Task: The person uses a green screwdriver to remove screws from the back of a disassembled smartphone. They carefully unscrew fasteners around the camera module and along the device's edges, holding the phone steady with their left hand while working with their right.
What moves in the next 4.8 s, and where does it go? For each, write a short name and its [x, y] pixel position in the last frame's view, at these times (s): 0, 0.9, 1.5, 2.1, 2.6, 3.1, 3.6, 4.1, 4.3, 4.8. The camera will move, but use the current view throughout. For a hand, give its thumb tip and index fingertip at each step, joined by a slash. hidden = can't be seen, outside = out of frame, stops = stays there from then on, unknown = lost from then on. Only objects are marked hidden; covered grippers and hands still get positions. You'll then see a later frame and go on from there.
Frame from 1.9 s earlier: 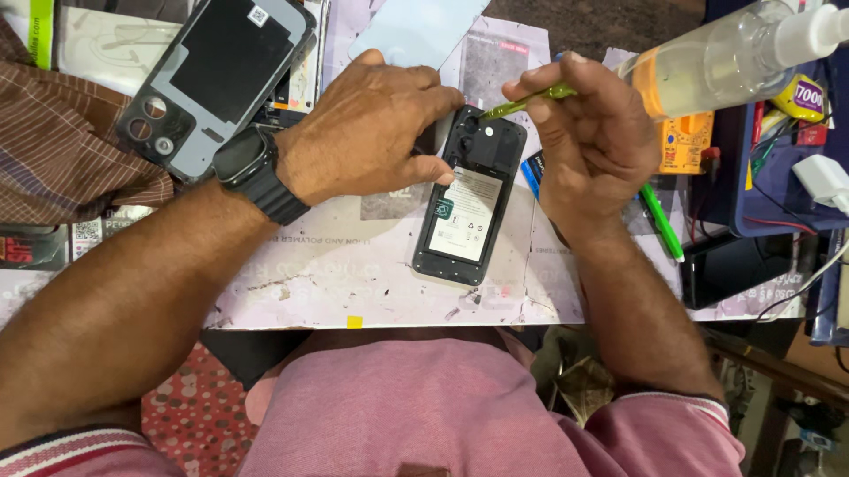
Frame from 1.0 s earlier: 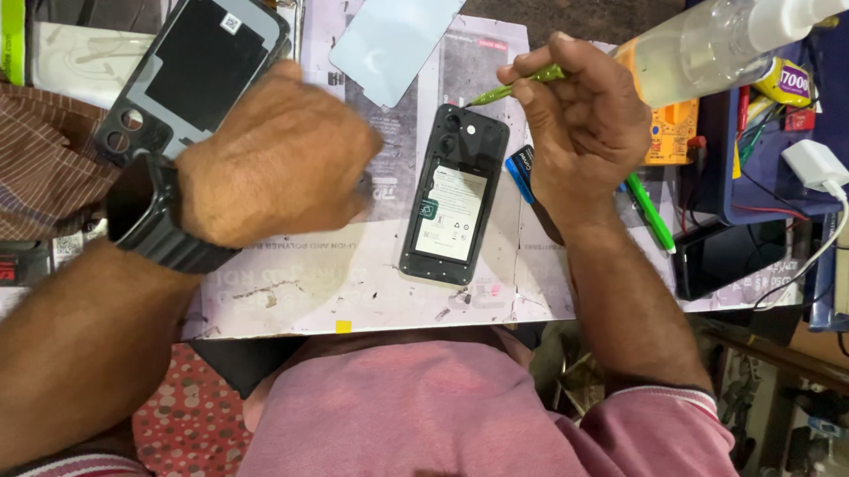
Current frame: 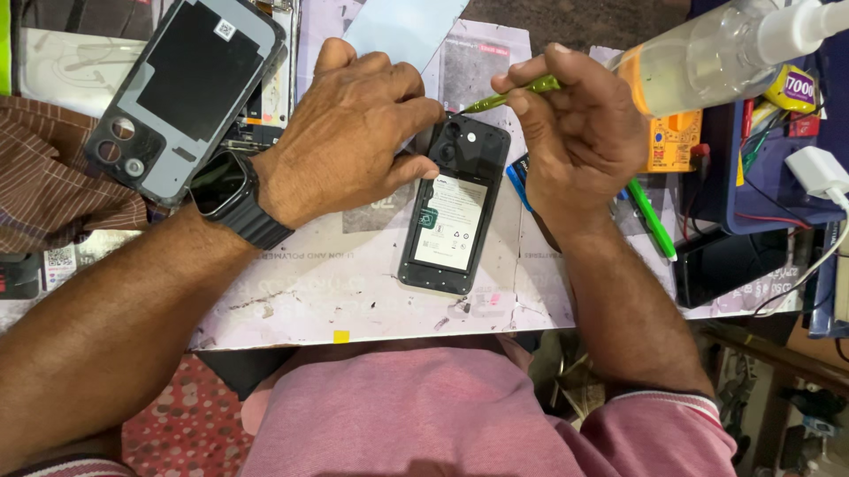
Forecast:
green precision screwdriver: [508, 97] [512, 112] [540, 139] [527, 127] [508, 136] [498, 123] stops
left hand: [432, 176]/[435, 118] [445, 152]/[439, 133] [310, 193]/[306, 199] [435, 192]/[443, 125] [434, 190]/[445, 122] stops
right hand: [517, 92]/[554, 55] [525, 109]/[567, 65] [546, 135]/[583, 101] [536, 125]/[575, 92] [498, 141]/[523, 114] [494, 130]/[512, 98] [495, 136]/[521, 104] [499, 130]/[524, 104] [496, 142]/[530, 104] [506, 123]/[528, 95]

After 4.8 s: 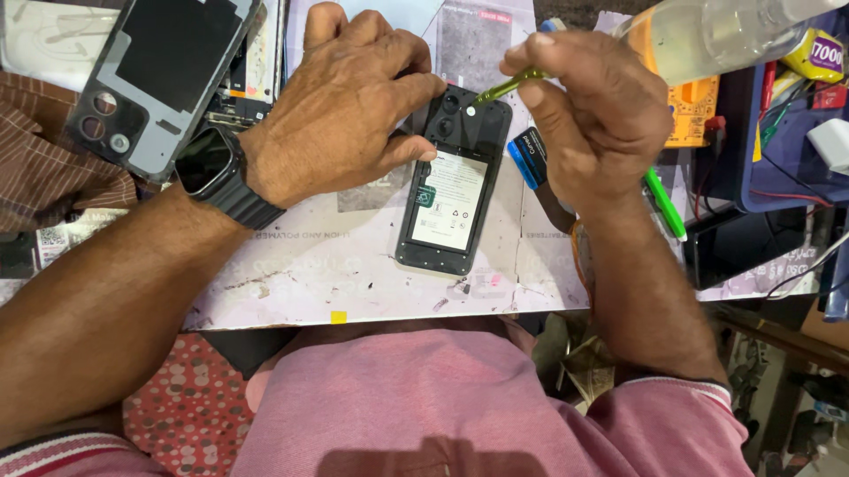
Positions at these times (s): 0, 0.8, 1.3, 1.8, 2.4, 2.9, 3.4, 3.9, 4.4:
green precision screwdriver: [507, 86] [500, 87] [499, 85] [498, 87] [536, 66] [538, 85] [535, 77] [550, 62] [609, 98]
black smartphone with exposed battery: [452, 182] [449, 181] [450, 181] [452, 180] [474, 172] [474, 172] [465, 174] [457, 178] [461, 183]
left hand: [432, 157]/[440, 87] [436, 158]/[444, 85] [430, 157]/[439, 84] [433, 154]/[447, 81] [375, 71]/[314, 48] [426, 36]/[421, 6] [442, 76]/[468, 65] [450, 85]/[478, 62] [359, 106]/[362, 116]
right hand: [510, 85]/[533, 50] [495, 93]/[519, 58] [497, 92]/[521, 53] [490, 97]/[515, 61] [526, 62]/[555, 28] [532, 83]/[555, 50] [519, 78]/[549, 38] [555, 55]/[599, 2] [628, 83]/[669, 48]

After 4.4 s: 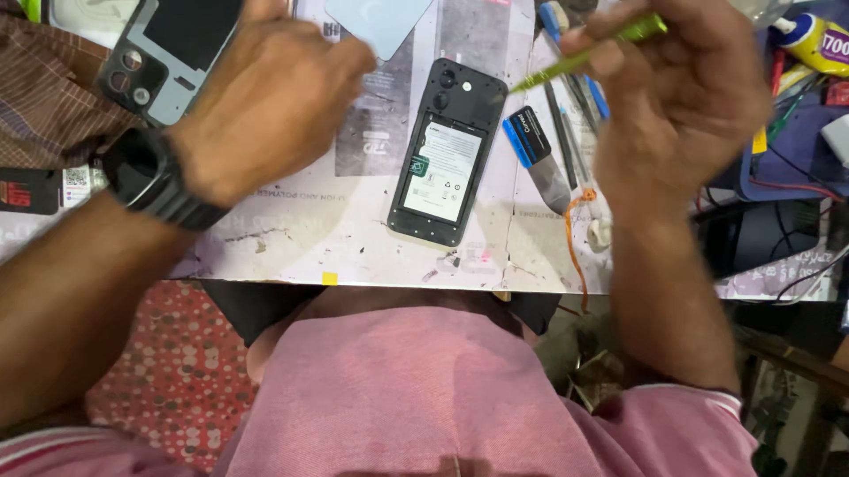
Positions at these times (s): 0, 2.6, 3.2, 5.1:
green precision screwdriver: [586, 57] [477, 184] [473, 184] [468, 185]
black smartphone with exposed battery: [447, 152] [464, 135] [461, 130] hidden
left hand: [346, 70]/[349, 82] [417, 162]/[438, 71] [417, 163]/[431, 78] unknown
right hand: [605, 41]/[645, 2] [503, 186]/[543, 152] [497, 186]/[536, 153] [485, 190]/[503, 164]

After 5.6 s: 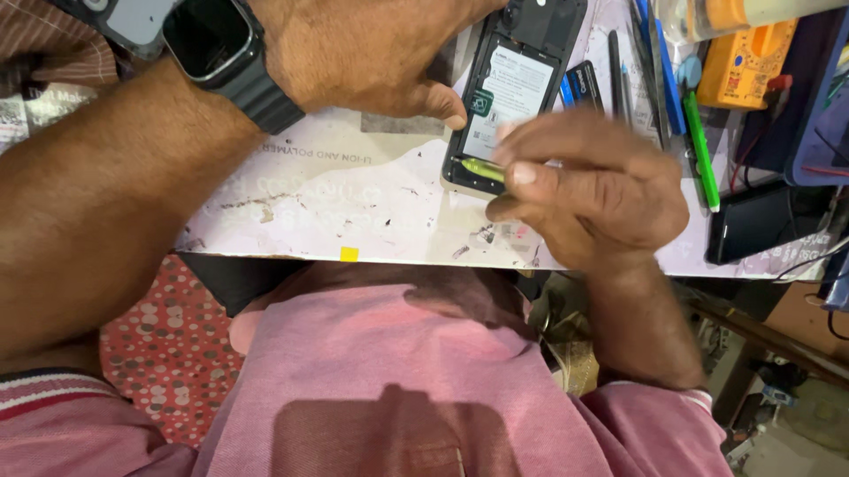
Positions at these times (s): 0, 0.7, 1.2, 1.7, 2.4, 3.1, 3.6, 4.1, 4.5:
green precision screwdriver: [488, 170] [492, 156] [493, 133] [507, 145] [501, 145] [506, 142] [501, 138] stops
black smartphone with exposed battery: hidden [515, 72] [525, 67] [538, 75] [530, 74] [531, 73] [527, 68] stops
right hand: [486, 188]/[515, 166] [485, 167]/[523, 138] [496, 147]/[520, 114] [514, 142]/[540, 118] [508, 147]/[527, 126] [509, 149]/[540, 116] [505, 142]/[528, 119] [506, 145]/[519, 131] [511, 146]/[527, 131]

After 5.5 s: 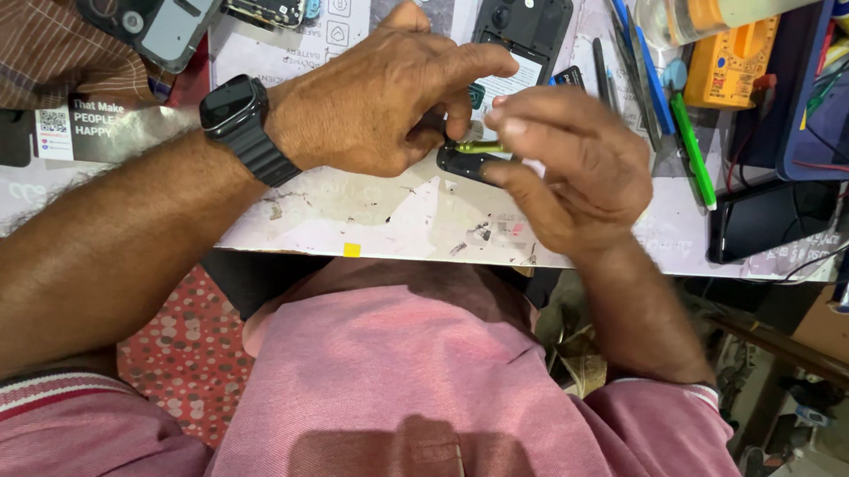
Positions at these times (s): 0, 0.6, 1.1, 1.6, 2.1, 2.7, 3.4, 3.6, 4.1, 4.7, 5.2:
green precision screwdriver: [482, 147] [488, 142] [498, 134] [601, 152] [592, 161] [550, 142] [552, 143] [552, 146] [549, 149] [549, 152] [539, 156]
left hand: [430, 135]/[512, 62] [429, 136]/[509, 60] [436, 141]/[505, 72] [365, 93]/[399, 71] [346, 22]/outside [452, 172]/[465, 132] [447, 179]/[463, 125] [448, 182]/[464, 128] [447, 182]/[465, 128] [445, 186]/[463, 131] [443, 188]/[463, 132]
right hand: [482, 163]/[509, 128] [513, 141]/[519, 113] [521, 136]/[542, 103] [619, 144]/[673, 116] [612, 149]/[665, 123] [566, 139]/[622, 119] [568, 142]/[625, 120] [566, 149]/[623, 127] [565, 151]/[623, 128] [565, 153]/[624, 132] [550, 162]/[587, 140]

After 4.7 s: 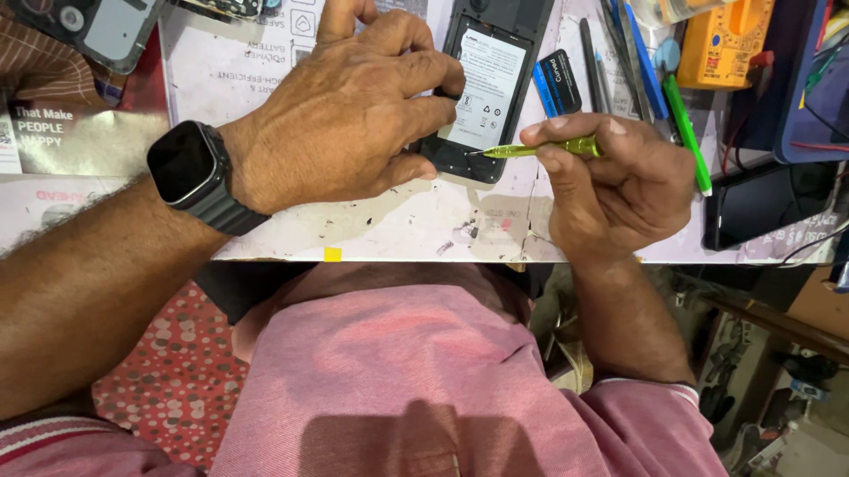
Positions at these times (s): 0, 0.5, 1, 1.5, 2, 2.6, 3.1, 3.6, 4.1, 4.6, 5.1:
green precision screwdriver: [535, 150] [524, 156] [508, 160] [507, 163] [497, 167] [486, 173] [500, 171] [502, 187] [508, 188] [521, 197] [498, 209]
black smartphone with exposed battery: [487, 77] [486, 80] [486, 78] [488, 80] [483, 88] [484, 86] [487, 92] [502, 101] [506, 97] [513, 100] [492, 107]
left hand: [427, 186]/[444, 127] [424, 188]/[444, 129] [421, 185]/[446, 128] [420, 186]/[446, 128] [417, 186]/[445, 132] [416, 188]/[433, 132] [422, 178]/[428, 133] [425, 184]/[431, 139] [422, 189]/[433, 144] [421, 197]/[443, 143] [408, 198]/[427, 138]
right hand: [552, 150]/[614, 130] [536, 162]/[574, 141] [510, 171]/[548, 149] [506, 178]/[536, 151] [500, 184]/[530, 159] [491, 205]/[512, 175] [495, 183]/[528, 156] [502, 211]/[531, 182] [501, 205]/[535, 181] [527, 198]/[553, 183] [503, 209]/[525, 203]

